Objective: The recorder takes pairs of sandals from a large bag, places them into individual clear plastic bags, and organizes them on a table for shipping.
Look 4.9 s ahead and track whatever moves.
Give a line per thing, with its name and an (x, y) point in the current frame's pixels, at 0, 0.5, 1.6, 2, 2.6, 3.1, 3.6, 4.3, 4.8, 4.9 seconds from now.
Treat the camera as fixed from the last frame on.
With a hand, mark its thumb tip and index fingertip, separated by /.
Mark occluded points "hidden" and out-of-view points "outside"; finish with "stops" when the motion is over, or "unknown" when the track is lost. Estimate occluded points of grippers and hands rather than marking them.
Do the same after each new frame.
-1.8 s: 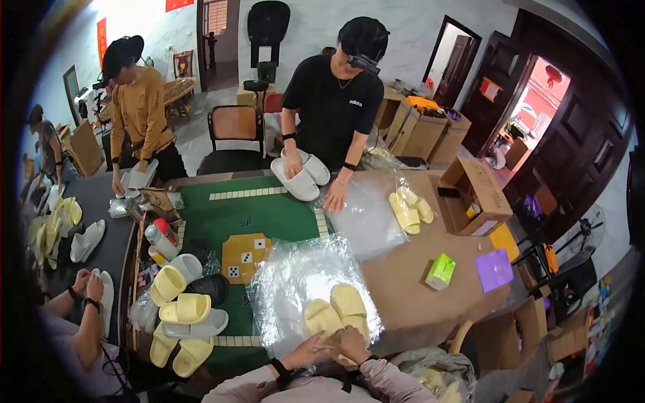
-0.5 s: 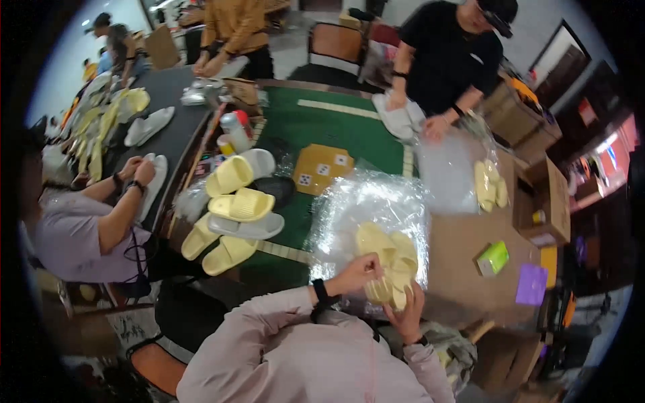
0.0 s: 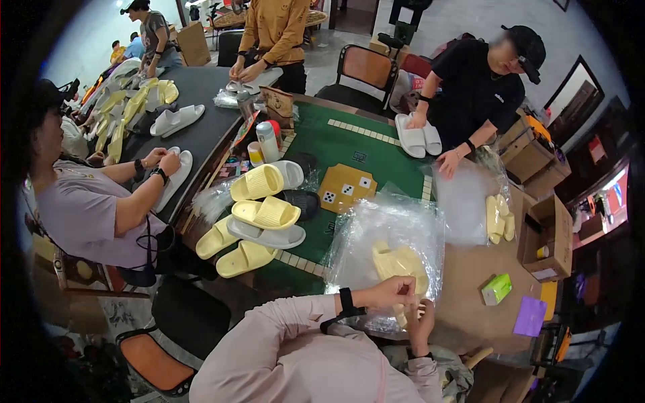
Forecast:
pair of yellow sandals: (400, 272) (399, 274) (478, 328) outside outside (451, 388) stops
clear plastic bag: (396, 270) (409, 262) (485, 346) outside outside (451, 391) stops
pair of yellow sandals: (262, 198) (262, 198) (262, 198) (262, 198) (262, 198) (262, 198) (263, 198) (254, 194) (269, 199) (286, 204)
left hand: (414, 298)/(408, 295) (403, 235)/(401, 231) (365, 281)/(374, 270) (353, 274)/(357, 272) (355, 280)/(359, 275) (359, 289)/(362, 282) (299, 212)/(285, 200) (263, 191)/(250, 176) (272, 205)/(270, 196) (281, 219)/(282, 208)
right hand: (412, 308)/(424, 301) (467, 262)/(465, 261) (495, 385)/(492, 377) outside outside (383, 305)/(388, 292) (351, 300)/(358, 286) (358, 296)/(361, 285) (344, 298)/(345, 284) (341, 295)/(342, 282)

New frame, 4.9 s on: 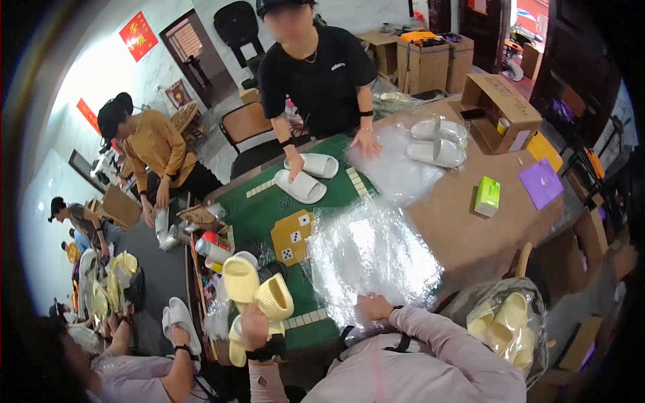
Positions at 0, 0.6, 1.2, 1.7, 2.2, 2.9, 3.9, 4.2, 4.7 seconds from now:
pair of yellow sandals: (257, 289) (364, 263) (370, 265) (373, 267) (380, 257) (392, 262) (422, 245) (412, 258) (412, 253)
left hand: (258, 303)/(254, 296) (357, 265)/(365, 265) (376, 319)/(377, 312) (375, 326)/(376, 310) (372, 322)/(375, 307) (352, 297)/(351, 285) (386, 300)/(384, 286) (375, 291)/(379, 278) (325, 273)/(323, 266)
right hand: (364, 317)/(357, 306) (362, 319)/(362, 311) (370, 282)/(374, 280) (376, 285)/(375, 277) (372, 267)/(377, 262) (400, 259)/(397, 260) (436, 245)/(430, 242) (423, 254)/(416, 251) (421, 252)/(415, 249)

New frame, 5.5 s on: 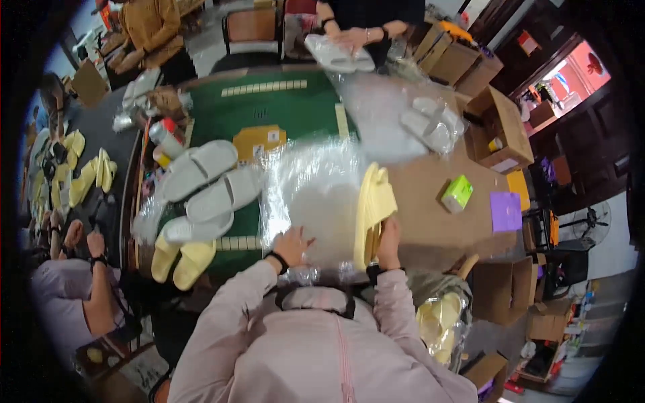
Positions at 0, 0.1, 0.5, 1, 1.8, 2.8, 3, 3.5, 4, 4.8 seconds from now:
pair of yellow sandals: (375, 214) (376, 210) (372, 222) (316, 244) (316, 241) (345, 209) (346, 202) (329, 222) (337, 213) (418, 191)
clear plastic bag: (314, 207) (313, 204) (313, 207) (322, 200) (323, 201) (334, 201) (336, 206) (331, 216) (339, 212) (418, 199)
left hand: (308, 261)/(313, 238) (308, 259)/(310, 235) (305, 241)/(304, 233) (282, 207)/(280, 205) (283, 205)/(286, 200) (334, 242)/(348, 237) (344, 265)/(356, 262) (300, 197)/(314, 193) (334, 214)/(348, 209) (314, 218)/(318, 215)
right hand: (387, 217)/(380, 220) (388, 214)/(380, 216) (383, 223)/(377, 216) (329, 249)/(322, 239) (329, 243)/(322, 237) (338, 229)/(342, 220) (341, 218)/(346, 216) (343, 227)/(349, 204) (382, 222)/(382, 212) (402, 205)/(424, 190)

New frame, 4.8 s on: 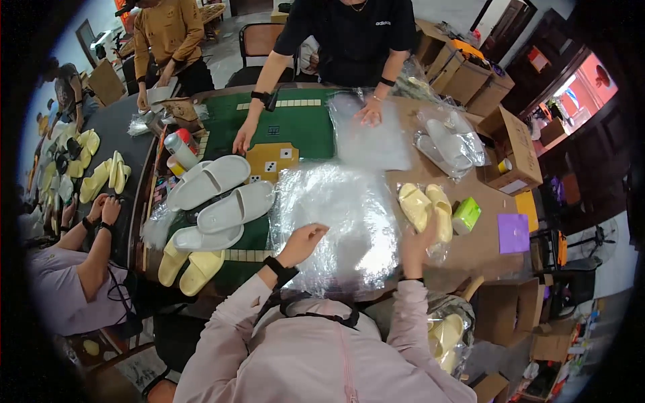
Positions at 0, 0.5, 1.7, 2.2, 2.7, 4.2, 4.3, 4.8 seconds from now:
pair of light gray sandals: (204, 222) (204, 222) (204, 222) (204, 222) (204, 222) (215, 210) stops
left hand: (323, 234)/(327, 231) (349, 212)/(358, 201) (274, 222)/(279, 211) (226, 236)/(214, 216) (219, 232)/(197, 213) (206, 199)/(208, 199) (202, 199)/(203, 202) (207, 201)/(211, 200)
right hand: (410, 224)/(432, 210) (298, 262)/(295, 237) (339, 274)/(350, 242) (339, 259)/(339, 253) (307, 261)/(305, 249) (312, 282)/(311, 270) (310, 282)/(308, 269) (312, 289)/(311, 273)

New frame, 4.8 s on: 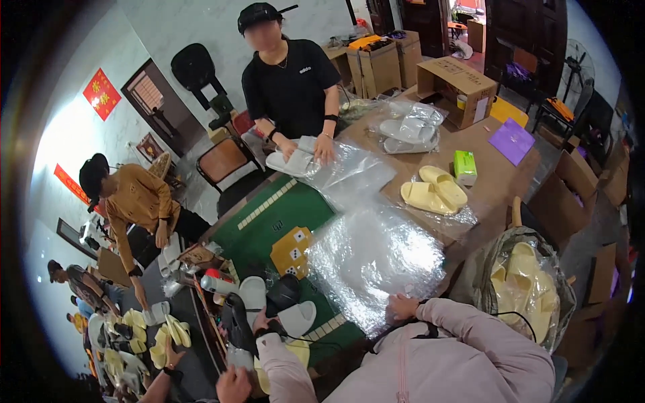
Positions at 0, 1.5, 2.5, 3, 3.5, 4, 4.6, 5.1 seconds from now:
pair of light gray sandals: (274, 309) (280, 306) (282, 300) (285, 297) (305, 290) (356, 263) (387, 259) (386, 256)
left hand: (268, 309)/(270, 307) (289, 307)/(273, 304) (233, 335)/(236, 330) (268, 306)/(279, 307) (292, 300)/(299, 298) (341, 274)/(349, 271) (388, 302)/(386, 294) (384, 313)/(378, 301)
right hand: (396, 319)/(387, 307) (395, 319)/(387, 306) (396, 321)/(389, 308) (392, 316)/(389, 307) (384, 302)/(379, 291) (379, 286)/(377, 273) (404, 248)/(404, 235) (384, 272)/(380, 264)

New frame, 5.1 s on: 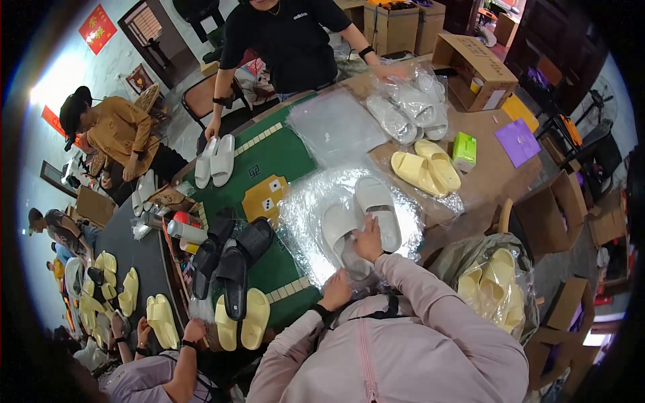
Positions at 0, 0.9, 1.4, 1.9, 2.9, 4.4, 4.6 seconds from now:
pair of light gray sandals: (362, 227) (358, 241) (369, 223) (375, 288) (378, 282) (375, 280) (382, 263)
clear plastic bag: (348, 224) (348, 224) (340, 229) (350, 219) (349, 212) (347, 223) (331, 227)
left hand: (350, 285)/(345, 271) (348, 283)/(341, 272) (327, 263)/(327, 263) (335, 272)/(336, 264) (346, 278)/(340, 264) (324, 269)/(322, 266) (327, 263)/(326, 258)
right hand: (356, 241)/(353, 232) (362, 252)/(367, 246) (383, 237)/(375, 227) (388, 284)/(375, 283) (385, 278)/(375, 279) (381, 284)/(373, 281) (384, 279)/(382, 271)

